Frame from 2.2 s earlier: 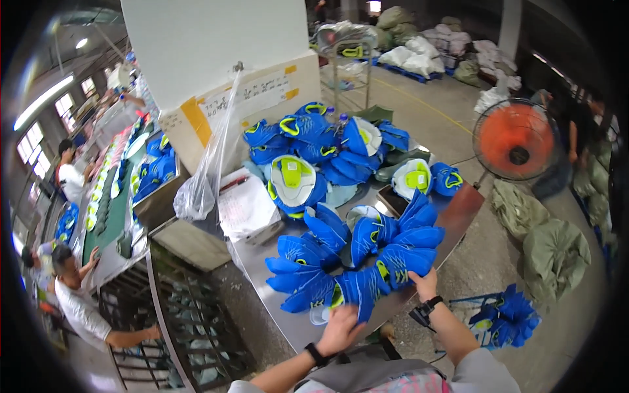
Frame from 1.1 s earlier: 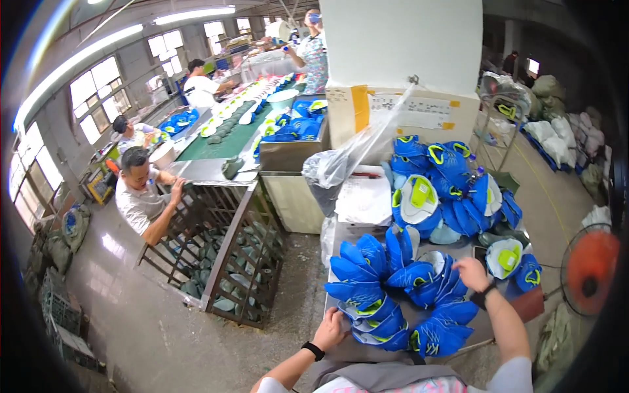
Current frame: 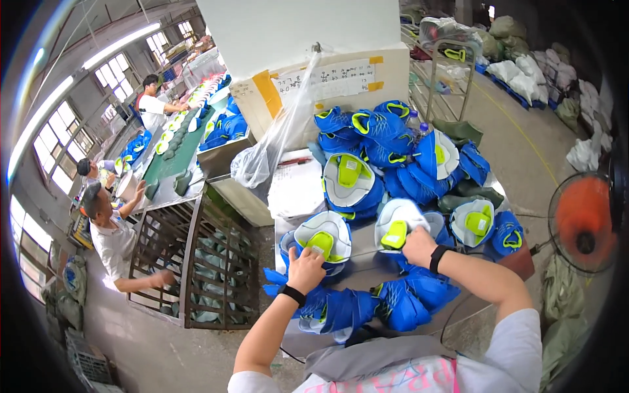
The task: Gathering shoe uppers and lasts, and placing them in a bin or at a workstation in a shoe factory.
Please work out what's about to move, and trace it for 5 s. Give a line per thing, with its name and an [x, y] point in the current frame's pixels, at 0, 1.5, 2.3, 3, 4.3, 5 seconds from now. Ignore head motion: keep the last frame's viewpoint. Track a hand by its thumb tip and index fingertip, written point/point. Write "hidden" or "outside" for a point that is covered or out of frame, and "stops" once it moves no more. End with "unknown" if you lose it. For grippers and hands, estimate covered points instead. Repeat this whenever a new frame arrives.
ring-shaped bundle of blue shoe uppers: [362, 270] [347, 266] [322, 270] stops
left hand: [321, 269]/[321, 263] outside outside outside outside outside
right hand: [410, 260]/[414, 252] [371, 277]/[365, 278] [312, 376]/[309, 376] [423, 279]/[407, 268] outside outside

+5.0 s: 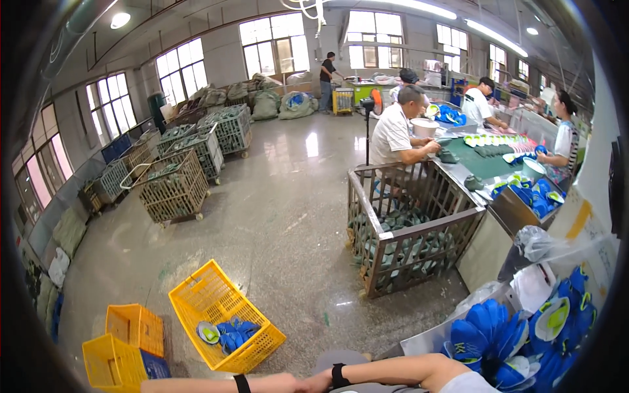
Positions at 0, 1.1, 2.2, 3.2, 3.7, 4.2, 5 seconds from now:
left hand: outside [318, 382]/[316, 379] [297, 359]/[297, 361] [293, 363]/[292, 365] [253, 349]/[252, 351] [326, 307]/[327, 307] [314, 307]/[317, 307]
right hand: outside [326, 388]/[318, 382] outside outside outside [370, 346]/[369, 342] [335, 332]/[336, 329]

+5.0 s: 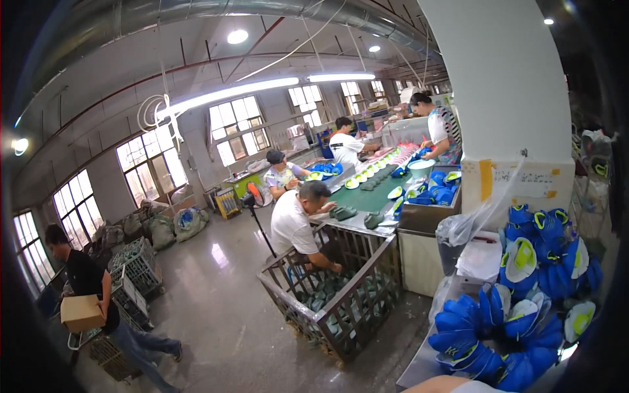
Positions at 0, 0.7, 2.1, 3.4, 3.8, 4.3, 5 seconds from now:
left hand: outside outside [355, 368]/[362, 365] outside outside outside outside
right hand: outside outside [359, 377]/[359, 376] outside outside outside outside

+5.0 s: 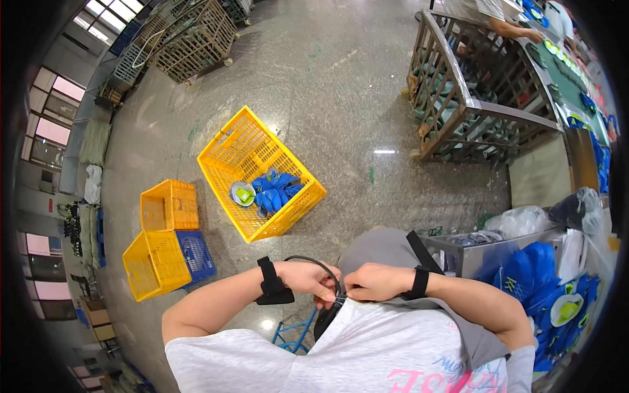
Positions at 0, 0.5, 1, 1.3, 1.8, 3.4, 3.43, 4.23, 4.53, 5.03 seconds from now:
ring-shaped bundle of blue shoe uppers: [526, 275] [526, 275] [526, 275] [526, 275] [519, 336] [499, 319] [500, 312] [403, 392] hidden hidden
left hand: [336, 299]/[333, 295] [338, 311]/[330, 302] [459, 106]/[450, 134] [516, 185]/[516, 185] [473, 327]/[486, 336] [512, 302]/[520, 307] [510, 303]/[519, 308] outside [295, 385]/[288, 385] [225, 320]/[224, 315]
right hand: [352, 295]/[355, 294] [351, 292]/[351, 289] [430, 264]/[426, 258] [487, 294]/[484, 285] [455, 385]/outside [476, 304]/[472, 305] [477, 301]/[472, 302] [361, 349]/[361, 348] [241, 254]/[241, 249] [191, 264]/[194, 247]

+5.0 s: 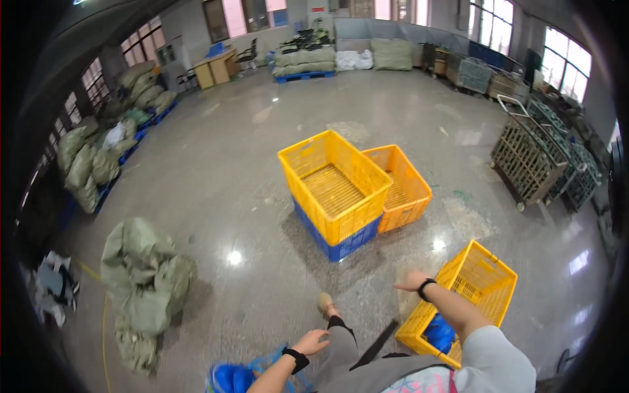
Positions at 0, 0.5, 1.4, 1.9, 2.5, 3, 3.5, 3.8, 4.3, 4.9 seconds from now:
empty yellow plastic crate: [333, 185] [330, 175] [390, 146] [389, 157] stops
blue plastic crate: [336, 239] [334, 226] [332, 206] [332, 218] [334, 235] [322, 240] [318, 232] stops
clear plastic bag of white strips: hidden hidden [319, 194] [319, 194] [319, 194] [319, 194] [301, 227] [298, 228] [308, 220] [317, 209]
left hand: [328, 343]/[329, 334] [314, 266]/[314, 264] [381, 204]/[373, 203] [329, 238]/[326, 238] [332, 265]/[331, 265] [345, 261]/[339, 259] [333, 258]/[329, 257] [331, 244]/[327, 245] [342, 271]/[339, 273] [316, 238]/[311, 241]
right hand: [395, 286]/[409, 281] [353, 211]/[350, 219] [419, 185]/[418, 183] [435, 183]/[433, 184] [399, 228]/[404, 231] [310, 244]/[306, 240] [299, 207]/[302, 209] [313, 228]/[303, 230] [309, 200]/[311, 198] [313, 158]/[319, 156]

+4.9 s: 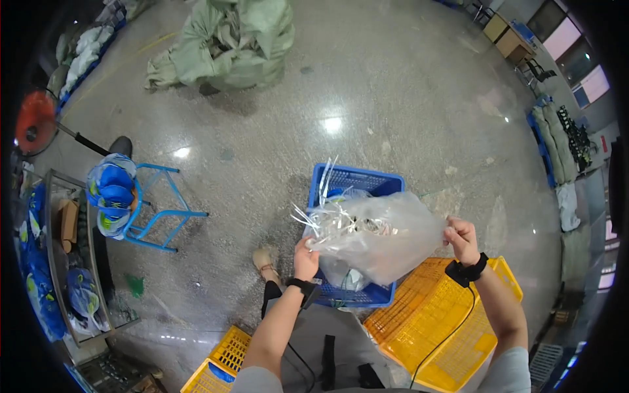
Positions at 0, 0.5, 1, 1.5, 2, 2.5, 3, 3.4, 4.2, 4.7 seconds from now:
clear plastic bag of white strips: [374, 236] [332, 308] [238, 379] [150, 385] [108, 348] [70, 313] [70, 275] [79, 233] [93, 202] [39, 252]
left hand: [319, 249]/[316, 241] [248, 353]/[246, 345] outside/[150, 390] unknown
right hand: [445, 233]/[451, 243] [403, 358]/[409, 354] [310, 374]/[305, 367] [187, 375]/[175, 372] [156, 346]/[154, 339] [98, 290]/[99, 287] [91, 268]/[92, 266] [85, 213]/[88, 215] [106, 216]/[109, 210] [47, 287]/[42, 288]

